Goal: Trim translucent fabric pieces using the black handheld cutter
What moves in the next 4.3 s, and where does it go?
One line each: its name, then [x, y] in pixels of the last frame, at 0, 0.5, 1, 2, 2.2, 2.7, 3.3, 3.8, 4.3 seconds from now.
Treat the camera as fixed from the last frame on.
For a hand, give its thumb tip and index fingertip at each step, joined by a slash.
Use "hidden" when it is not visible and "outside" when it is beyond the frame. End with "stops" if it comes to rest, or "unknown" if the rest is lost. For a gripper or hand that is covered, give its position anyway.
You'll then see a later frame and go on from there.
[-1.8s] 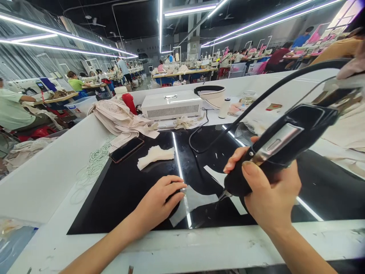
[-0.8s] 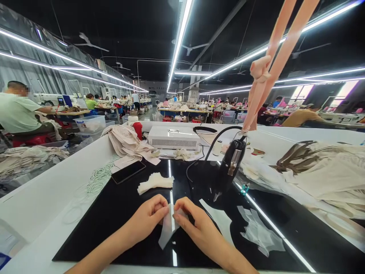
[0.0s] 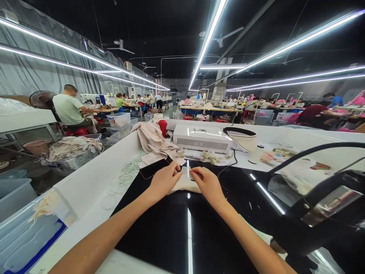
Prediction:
translucent curved fabric piece: hidden hidden hidden [257, 247] [256, 246] [264, 250] [259, 253] [260, 250] [258, 249]
left hand: [180, 173]/[180, 172] [178, 182]/[176, 184] [210, 224]/[210, 231] outside [260, 273]/outside outside outside outside outside
right hand: [187, 173]/[189, 171] [189, 184]/[186, 183] [281, 271]/[271, 258] [273, 267]/[262, 273] [273, 268]/[261, 273] [286, 264]/[273, 269] [289, 270]/[271, 268] outside outside

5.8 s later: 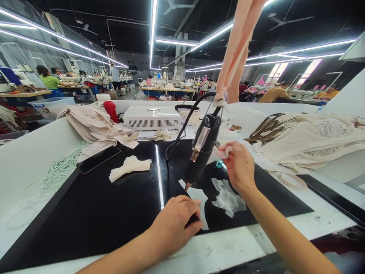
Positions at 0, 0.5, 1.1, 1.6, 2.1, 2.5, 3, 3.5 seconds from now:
translucent curved fabric piece: [218, 154] [206, 216] [149, 227] [141, 221] [145, 213] stops
translucent fabric strip: hidden hidden hidden hidden hidden hidden [226, 200] [265, 200]
left hand: [200, 227]/[200, 223] [197, 215]/[191, 211] [154, 208]/[148, 215] [146, 202]/[142, 206] [147, 192]/[149, 191] [143, 190]/[142, 189] [183, 216]/[196, 220] [222, 219]/[223, 210]
right hand: [231, 137]/[226, 146] [217, 201]/[206, 207] [175, 215]/[175, 220] [166, 222]/[165, 230] [174, 219]/[168, 219] [227, 218]/[226, 216] [234, 211]/[231, 218] [297, 203]/[289, 208]

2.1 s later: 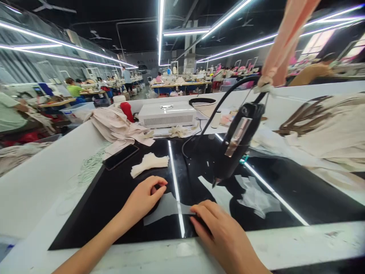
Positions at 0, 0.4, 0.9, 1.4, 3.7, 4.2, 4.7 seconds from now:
translucent fabric strip: hidden hidden [253, 198] [307, 201] [194, 229] [185, 238] [192, 232]
left hand: [167, 187]/[168, 187] [162, 185]/[161, 184] [205, 213]/[219, 218] [249, 219]/[250, 209] [175, 220]/[164, 227] [162, 236]/[158, 236] [170, 236]/[161, 235]
right hand: [196, 215]/[189, 214] [256, 217]/[253, 216] [264, 211]/[260, 218] [357, 205]/[342, 212] unknown

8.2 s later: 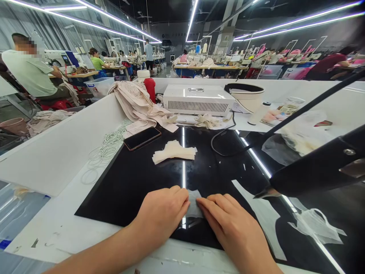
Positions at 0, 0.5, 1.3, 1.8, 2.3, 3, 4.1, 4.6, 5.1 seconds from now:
black handheld cutter: [325, 166] [325, 166] [325, 166] [325, 166] [341, 160] [290, 153] [288, 153] [289, 150] [287, 150]
translucent curved fabric piece: [192, 201] [193, 202] [198, 201] [202, 207] [208, 215] [210, 216] stops
translucent fabric strip: [193, 211] [193, 212] [198, 217] [210, 218] [220, 229] stops
left hand: [181, 199]/[181, 207] [182, 201]/[181, 209] [194, 210]/[197, 210] [204, 216]/[199, 212] [213, 230]/[201, 222] [214, 229]/[205, 219] [215, 233]/[204, 220] stops
right hand: [206, 203]/[198, 201] [207, 204]/[198, 205] [208, 205]/[199, 209] [233, 217]/[219, 209] [308, 152]/[316, 126] [242, 169]/[256, 143] [245, 165]/[254, 145] [243, 163]/[249, 146] [243, 164]/[250, 142]

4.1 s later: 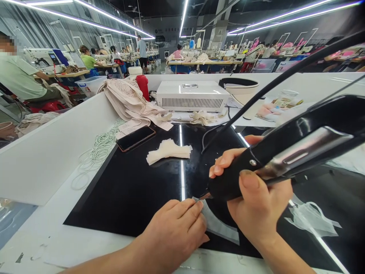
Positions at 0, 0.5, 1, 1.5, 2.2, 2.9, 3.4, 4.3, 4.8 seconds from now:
black handheld cutter: [285, 151] [285, 148] [282, 147] outside outside outside outside outside [313, 176]
translucent curved fabric piece: [208, 216] [208, 216] [209, 216] [205, 214] [224, 228] [232, 233] [235, 237] [229, 230] [197, 216]
translucent fabric strip: [218, 229] [218, 229] [219, 228] [219, 227] [228, 233] [234, 236] [236, 241] [232, 234] [193, 223]
left hand: [212, 233]/[201, 220] [212, 234]/[201, 221] [211, 235]/[202, 218] [211, 235]/[208, 218] [225, 233]/[222, 225] [229, 232]/[228, 230] [231, 235]/[230, 233] [226, 237]/[225, 225] [174, 227]/[176, 216]
right hand: [239, 165]/[248, 142] [237, 163]/[244, 144] [238, 164]/[244, 139] [356, 225]/[332, 176] outside/[351, 193] outside/[360, 194] outside/[352, 189] unknown

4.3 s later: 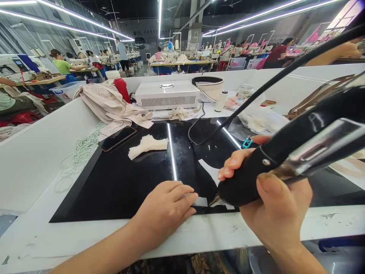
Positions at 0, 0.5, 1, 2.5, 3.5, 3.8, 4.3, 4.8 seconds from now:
black handheld cutter: [299, 148] [219, 145] [187, 146] [194, 149] [199, 145] [199, 144] [192, 150] [183, 156]
translucent curved fabric piece: [198, 201] [176, 197] [162, 200] [169, 195] [179, 198] [179, 199] [177, 198] [170, 201]
translucent fabric strip: [201, 203] [173, 203] hidden [170, 201] [180, 202] [180, 203] [178, 201] [169, 205]
left hand: [195, 206]/[197, 198] [157, 210]/[159, 200] [159, 205]/[159, 203] [155, 197]/[163, 197] [167, 218]/[180, 190] [167, 221]/[180, 190] [166, 217]/[179, 188] [166, 216]/[180, 188]
right hand: [249, 168]/[253, 144] [181, 167]/[199, 149] [155, 166]/[174, 152] [174, 151]/[193, 137] [176, 152]/[193, 135] [175, 152]/[191, 138] [169, 158]/[186, 143] [159, 166]/[174, 149]

